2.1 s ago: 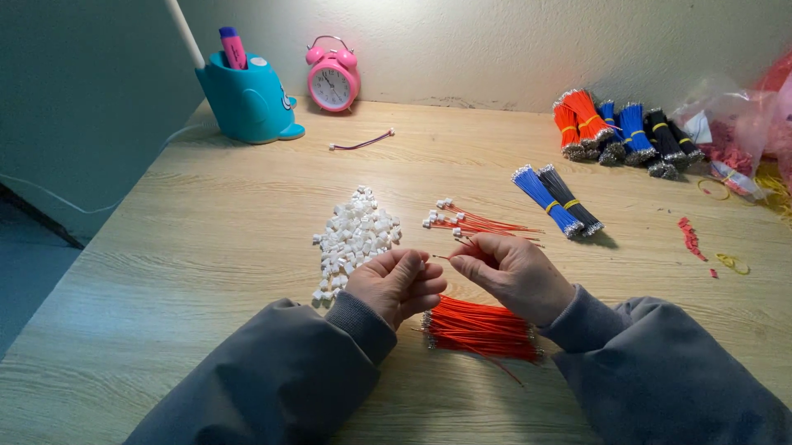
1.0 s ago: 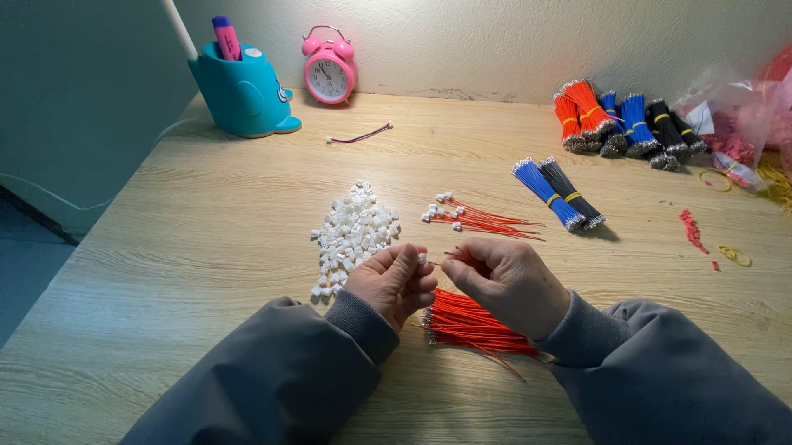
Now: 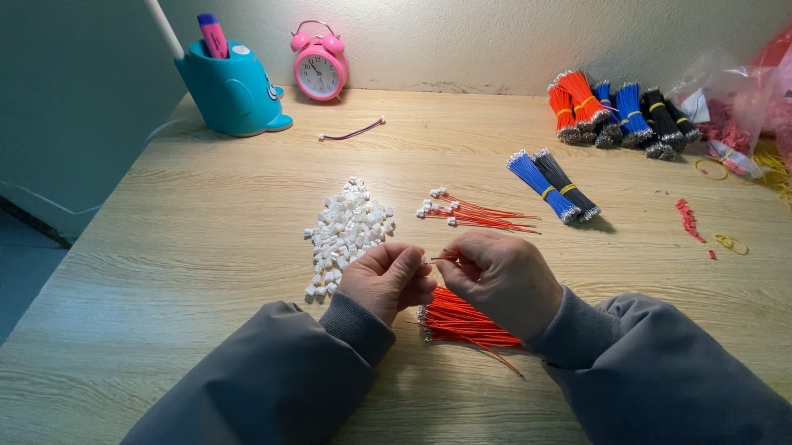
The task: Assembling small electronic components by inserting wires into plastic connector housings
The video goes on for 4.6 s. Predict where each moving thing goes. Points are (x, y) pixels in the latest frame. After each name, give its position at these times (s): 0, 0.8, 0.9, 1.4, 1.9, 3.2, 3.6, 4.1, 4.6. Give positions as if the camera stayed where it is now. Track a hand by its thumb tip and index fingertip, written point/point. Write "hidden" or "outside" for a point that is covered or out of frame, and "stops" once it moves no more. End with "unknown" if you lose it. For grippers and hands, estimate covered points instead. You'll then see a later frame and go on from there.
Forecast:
red wire: (436, 265) (445, 243) (458, 219) hidden hidden hidden hidden hidden hidden
red wire: hidden hidden hidden (469, 216) (459, 247) (436, 249) (431, 241) (438, 247) (436, 248)
white connector housing: (424, 261) (428, 242) (437, 214) hidden hidden hidden hidden hidden hidden
left hand: (420, 249)/(421, 251) (410, 236)/(407, 231) (388, 239)/(381, 219) (379, 267)/(372, 262) (383, 263)/(373, 265) (429, 251)/(426, 246) (415, 245)/(425, 247) (407, 243)/(412, 236) (410, 244)/(414, 233)
right hand: (439, 257)/(445, 271) (443, 242)/(442, 244) (461, 223)/(455, 221) (472, 222)/(473, 216) (467, 245)/(459, 254) (431, 256)/(433, 254) (431, 243)/(430, 244) (445, 249)/(439, 249) (442, 250)/(437, 251)

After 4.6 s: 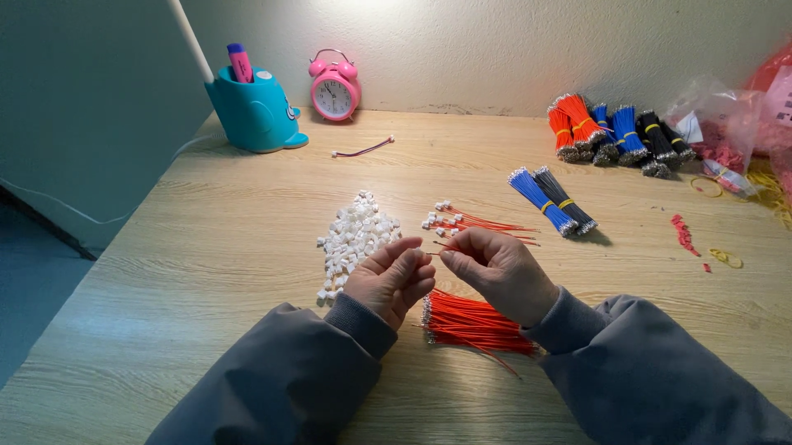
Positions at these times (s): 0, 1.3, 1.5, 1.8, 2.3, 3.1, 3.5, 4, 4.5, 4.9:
red wire: (438, 253) (440, 261) (440, 262) (440, 264) (442, 263) (462, 229) hidden hidden hidden hidden
red wire: hidden hidden hidden hidden hidden hidden (455, 241) (477, 219) (458, 243) (435, 270)
white connector housing: (422, 253) (425, 260) (425, 259) (426, 261) (428, 265) (447, 224) hidden hidden hidden hidden
left hand: (414, 250)/(418, 241) (418, 258)/(421, 251) (417, 259)/(421, 252) (419, 261)/(422, 253) (422, 262)/(424, 255) (379, 268)/(377, 260) (397, 273)/(387, 273) (390, 284)/(382, 283) (416, 255)/(426, 256) (409, 256)/(419, 256)
right hand: (443, 255)/(439, 256) (450, 260)/(446, 265) (449, 260)/(445, 266) (447, 264)/(444, 268) (446, 263)/(444, 268) (468, 222)/(458, 217) (463, 244)/(462, 248) (474, 227)/(471, 232) (450, 250)/(438, 234) (440, 264)/(433, 268)

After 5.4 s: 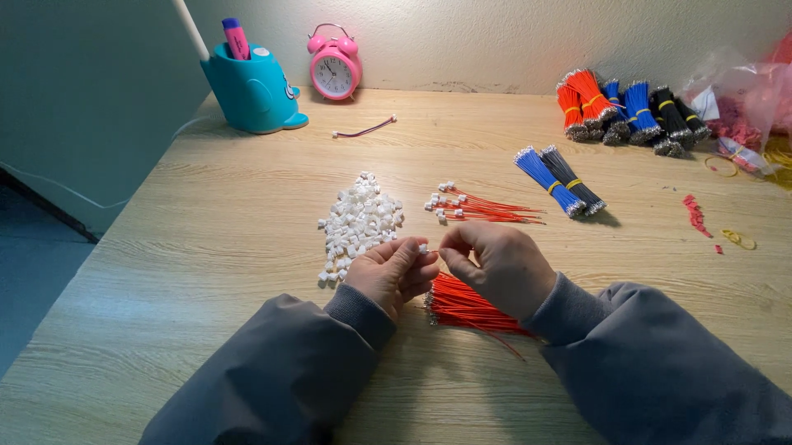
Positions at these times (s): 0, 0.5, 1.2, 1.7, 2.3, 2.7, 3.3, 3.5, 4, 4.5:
large bundle of red wires: (479, 307) (479, 307) (479, 307) (479, 307) (479, 307) (479, 307) (489, 321) (482, 329) (475, 331) (475, 331)
small bunch of red wires: hidden hidden hidden hidden hidden (459, 256) (499, 200) (484, 211) (451, 242) (471, 231)
red wire: (437, 251) (435, 252) (436, 249) (467, 235) (467, 235) (467, 235) (467, 235) (467, 235) hidden hidden
white connector housing: (423, 248) (422, 250) (427, 247) (439, 222) (439, 222) (439, 222) (439, 222) (439, 222) hidden hidden
left hand: (415, 239)/(424, 241) (415, 241)/(422, 241) (420, 242)/(424, 238) (425, 264)/(426, 252) (423, 270)/(434, 260) (438, 281)/(447, 268) (456, 327)/(473, 311) (469, 344)/(467, 304) (433, 235)/(427, 199) (353, 310)/(325, 260)
right hand: (446, 253)/(442, 253) (440, 254)/(442, 254) (440, 245)/(440, 248) (450, 284)/(466, 269) (457, 297)/(466, 291) (465, 259)/(469, 272) (497, 204)/(495, 211) (481, 219)/(469, 227) (446, 258)/(435, 263) (464, 246)/(461, 250)

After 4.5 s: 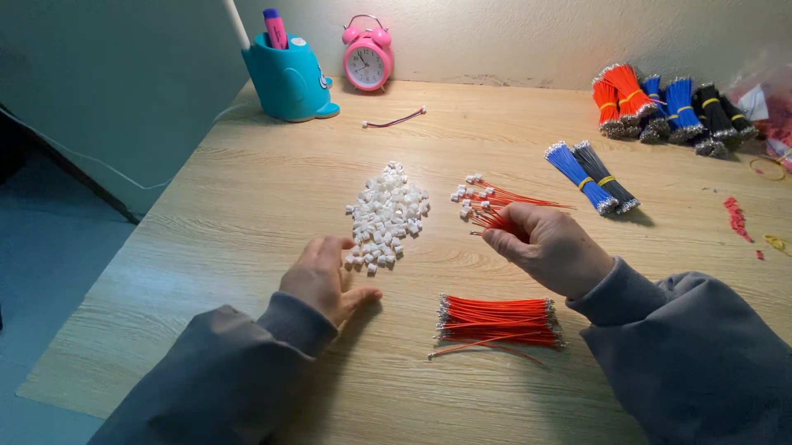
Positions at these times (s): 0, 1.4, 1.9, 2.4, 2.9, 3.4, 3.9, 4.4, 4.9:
pile of white connectors: (386, 216) (395, 196) stops
left hand: (377, 294)/(352, 244) (419, 243)/(415, 236) (439, 228)/(436, 221) (423, 228)/(419, 221) (455, 237)/(454, 236) (473, 240)/(470, 236) (467, 236)/(466, 231) stops

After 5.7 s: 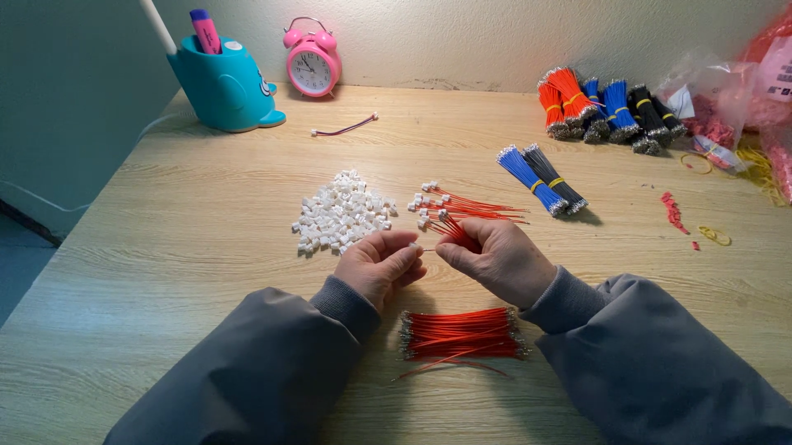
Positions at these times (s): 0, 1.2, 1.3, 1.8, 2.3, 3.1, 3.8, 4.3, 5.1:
small bunch of red wires: (458, 234) (452, 240) (451, 240) (444, 246) (474, 201) (513, 173) (464, 214) (459, 220) (452, 235)
red wire: (434, 250) (433, 253) (432, 253) (428, 251) (457, 239) (479, 261) (444, 235) (444, 235) hidden
left hand: (416, 249)/(414, 237) (423, 254)/(424, 240) (424, 254)/(423, 240) (424, 257)/(423, 246) (380, 244)/(376, 231) (472, 290)/(452, 242) (403, 219)/(406, 202) (397, 228)/(399, 229) (432, 243)/(429, 236)
right hand: (439, 248)/(437, 248) (441, 250)/(443, 256) (439, 251)/(442, 257) (435, 253)/(436, 262) (460, 197)/(456, 204) (498, 181)/(485, 179) (461, 223)/(457, 236) (453, 228)/(450, 235) (439, 242)/(440, 253)

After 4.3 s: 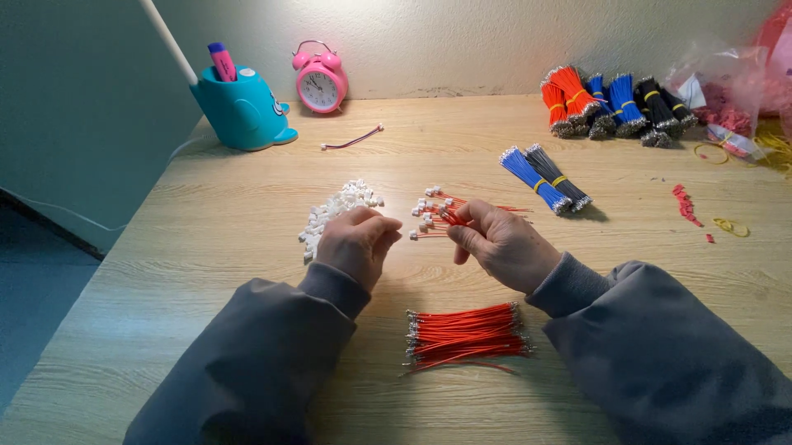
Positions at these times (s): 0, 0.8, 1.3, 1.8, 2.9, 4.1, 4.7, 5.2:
small bunch of red wires: (457, 221) (451, 236) (453, 229) (451, 232) (455, 234) (451, 230) (466, 203) (470, 197)
red wire: hidden (434, 246) (433, 243) (433, 246) (433, 246) (438, 236) (451, 248) (451, 248)
white connector housing: hidden (429, 246) (427, 242) (420, 244) (419, 244) (426, 233) (414, 237) (414, 237)
left hand: (400, 232)/(401, 233) (431, 244)/(429, 238) (426, 241)/(427, 239) (416, 236)/(425, 234) (412, 236)/(423, 237) (411, 229)/(409, 218) (387, 336)/(388, 312) (407, 266)/(403, 262)
right hand: (451, 230)/(449, 236) (438, 243)/(440, 254) (437, 245)/(441, 251) (434, 246)/(432, 252) (443, 243)/(441, 250) (440, 238)/(440, 244) (451, 211)/(447, 212) (465, 207)/(453, 206)

